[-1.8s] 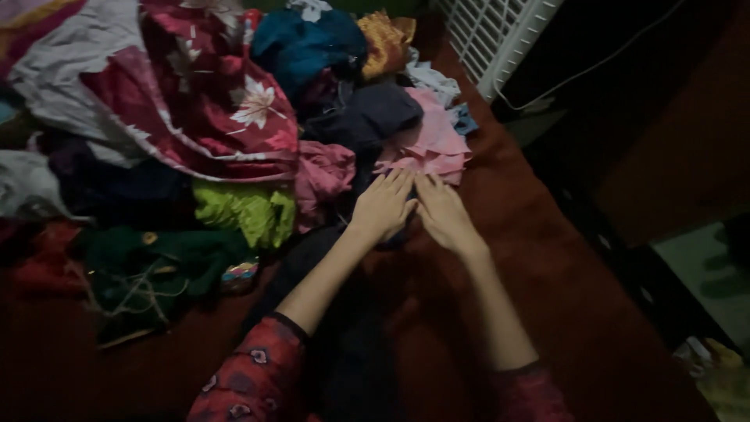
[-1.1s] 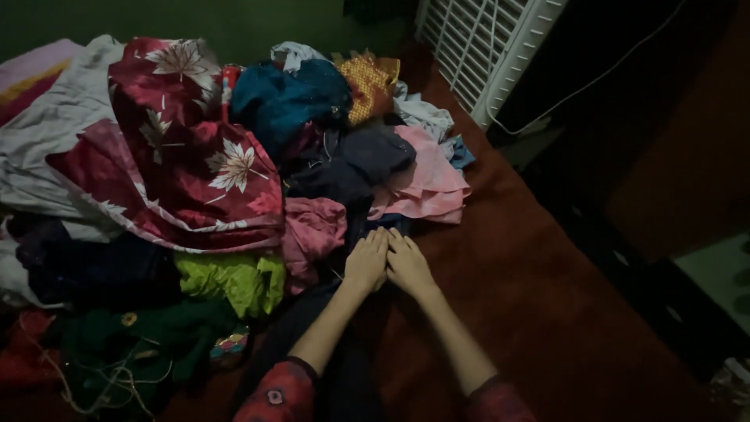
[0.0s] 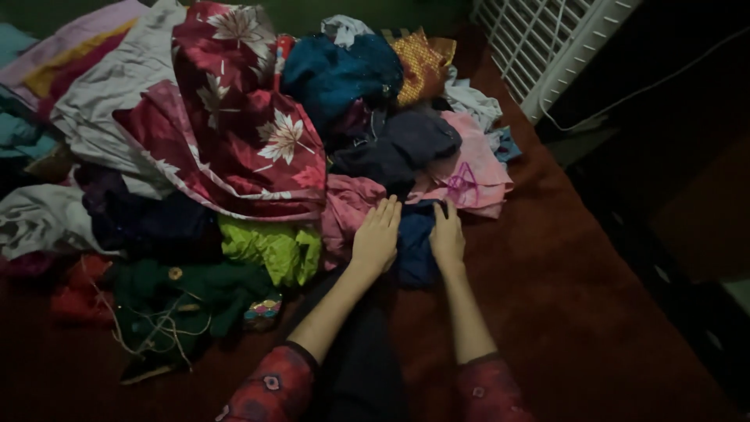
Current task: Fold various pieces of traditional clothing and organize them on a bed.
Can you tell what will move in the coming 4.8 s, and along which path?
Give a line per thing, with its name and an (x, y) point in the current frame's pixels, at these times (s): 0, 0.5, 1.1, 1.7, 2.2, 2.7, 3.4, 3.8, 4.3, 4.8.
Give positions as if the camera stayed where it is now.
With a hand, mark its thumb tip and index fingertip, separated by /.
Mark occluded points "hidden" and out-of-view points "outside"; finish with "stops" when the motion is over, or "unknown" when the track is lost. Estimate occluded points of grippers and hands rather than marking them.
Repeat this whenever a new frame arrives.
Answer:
purple ribbon strip: (461, 184) (433, 177) (635, 156) (606, 183) hidden hidden hidden hidden hidden hidden
left hand: (392, 233)/(398, 201) (411, 233)/(419, 198) (513, 202)/(515, 189) (584, 207)/(578, 204) (555, 245)/(559, 213) (517, 240)/(513, 201) (371, 186)/(352, 152) (203, 220)/(164, 189) (137, 322)/(95, 309) (170, 337)/(137, 319)
right hand: (436, 221)/(437, 202) (432, 210)/(430, 206) (705, 178)/(684, 184) (531, 237)/(529, 224) (676, 261)/(727, 253) (539, 222)/(552, 206) (374, 182)/(379, 152) (200, 215)/(192, 179) (125, 319)/(111, 290) (166, 326)/(144, 302)

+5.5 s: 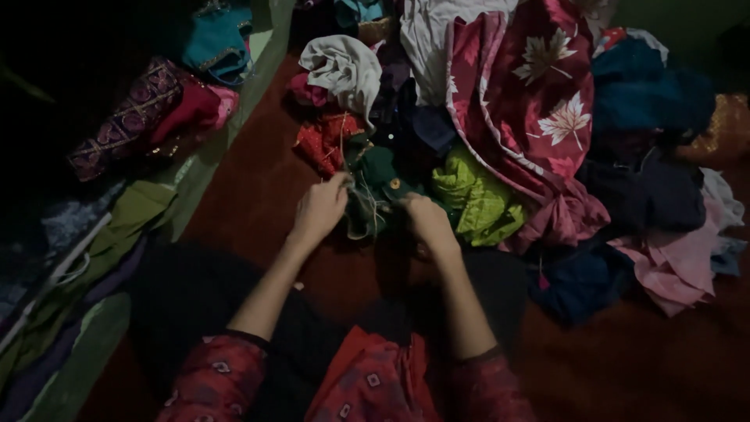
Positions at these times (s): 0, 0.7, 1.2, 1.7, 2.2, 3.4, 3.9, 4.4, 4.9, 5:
dark green embroidered blouse with gold ties: (377, 193) (377, 179) (361, 200) (357, 201) (357, 205) (368, 211) (360, 217) (358, 219) (365, 213) (364, 214)
left hand: (341, 187)/(342, 182) (313, 136)/(318, 113) (311, 166)/(310, 160) (260, 164)/(255, 158) (259, 168)/(255, 165) (370, 195)/(375, 201) (325, 166)/(332, 182) (336, 178)/(321, 198) (347, 184)/(341, 196) (337, 180)/(330, 193)
right hand: (409, 213)/(397, 201) (458, 170)/(460, 157) (387, 196)/(386, 172) (512, 114)/(513, 106) (557, 115)/(555, 107) (428, 161)/(450, 109) (378, 199)/(374, 204) (381, 194)/(372, 204) (374, 225)/(374, 242) (384, 216)/(381, 230)

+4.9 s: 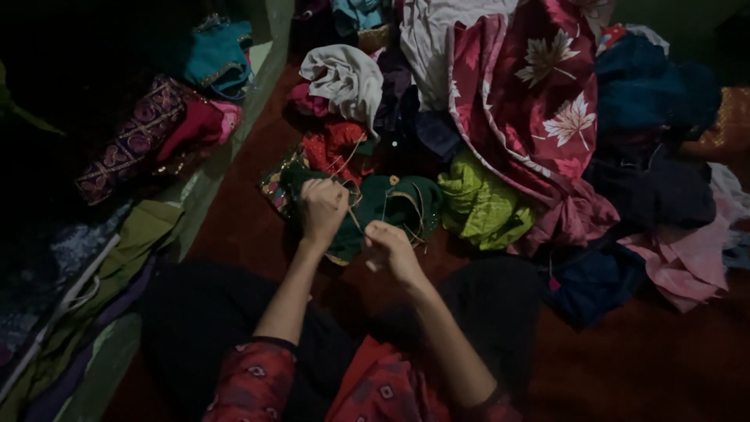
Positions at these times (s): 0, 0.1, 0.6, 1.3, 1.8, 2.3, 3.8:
dark green embroidered blouse with gold ties: (363, 213) (362, 214) (362, 216) (367, 217) (358, 217) (365, 217) (341, 150)
left hand: (343, 185)/(339, 197) (333, 182)/(328, 195) (352, 189)/(340, 205) (348, 174)/(335, 183) (306, 184)/(316, 171) (306, 192)/(314, 166) (268, 75)/(270, 60)
right hand: (372, 225)/(373, 242) (381, 215)/(379, 230) (382, 205)/(376, 210) (361, 255)/(353, 252) (546, 182)/(552, 153) (502, 175)/(509, 163) (471, 116)/(471, 100)

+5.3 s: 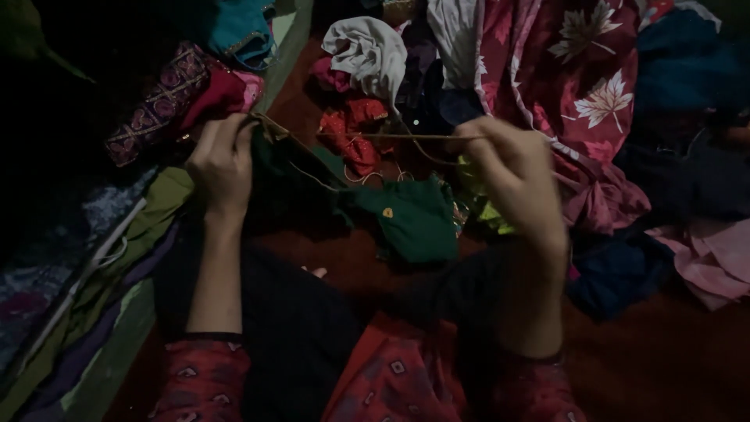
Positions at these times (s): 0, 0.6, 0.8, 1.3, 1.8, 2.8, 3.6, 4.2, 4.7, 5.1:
dark green embroidered blouse with gold ties: (363, 205) (363, 206) (361, 206) (349, 164) (352, 200) (351, 209) (366, 196) (379, 193) (380, 185) (393, 56)
left hand: (245, 121)/(241, 116) (247, 130)/(239, 130) (258, 126)/(251, 125) (265, 133)/(255, 131) (263, 129)/(252, 126) (288, 137)/(284, 131) (374, 124)/(371, 115) (357, 126)/(364, 120) (386, 104)/(387, 106) (318, 1)/outside
right hand: (472, 137)/(460, 142) (426, 79)/(450, 2) (411, 169)/(402, 141) (448, 154)/(435, 133) (428, 207)/(417, 185) (392, 184)/(388, 168) (376, 158)/(377, 135) (408, 121)/(421, 113) (385, 144)/(405, 97) (456, 117)/(461, 78)

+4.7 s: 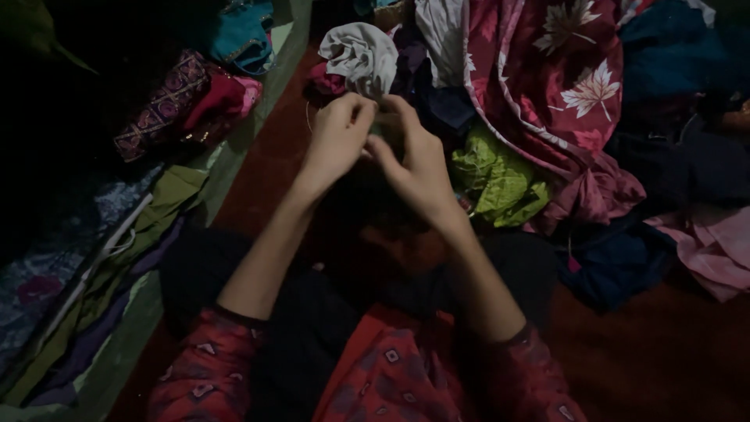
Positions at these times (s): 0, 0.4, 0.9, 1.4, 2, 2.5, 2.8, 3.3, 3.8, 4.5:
dark green embroidered blouse with gold ties: (369, 182) (372, 58) (337, 196) (331, 202) (335, 199) (331, 197) (336, 197) (342, 181) (367, 214) (351, 190)
left hand: (372, 105)/(374, 108) (298, 11)/outside (318, 242)/(309, 245) (288, 198)/(279, 212) (321, 195)/(308, 170) (332, 190)/(322, 179) (325, 188)/(313, 184) (335, 191)/(338, 175) (354, 259)/(360, 238) (346, 234)/(343, 232)
right hand: (371, 142)/(387, 96) (438, 113)/(438, 75) (419, 232)/(397, 213) (347, 160)/(341, 159) (380, 168)/(376, 150) (351, 158)/(345, 137) (348, 158)/(363, 121) (398, 156)/(394, 128) (449, 208)/(442, 182) (352, 210)/(347, 189)

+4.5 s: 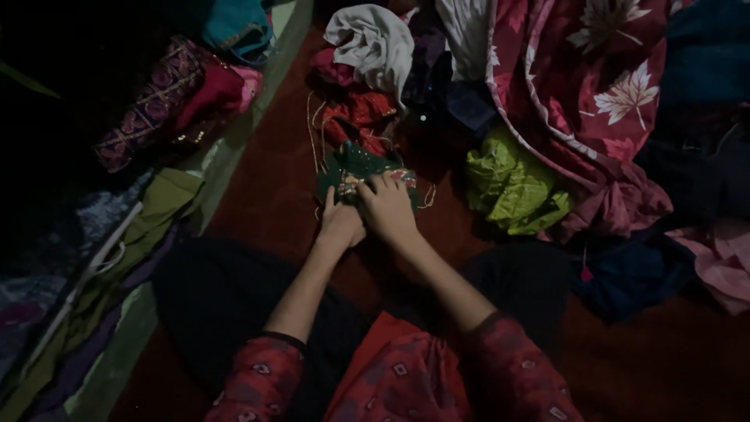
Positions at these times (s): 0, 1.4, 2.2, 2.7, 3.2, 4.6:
dark green embroidered blouse with gold ties: (363, 182) (369, 66) outside (220, 1) stops
navy garment with bright blue lining: (466, 109) (466, 109) (466, 109) (466, 109) (461, 89) (376, 150)
left hand: (356, 226)/(353, 224) (370, 98)/(348, 70) (197, 45)/(221, 27) (284, 73)/(276, 53) (366, 163)/(360, 139) (332, 153)/(329, 140)
right hand: (364, 203)/(359, 182) (381, 87)/(370, 87) (213, 50)/(205, 14) (292, 75)/(275, 42) (441, 115)/(454, 83) (410, 186)/(411, 157)

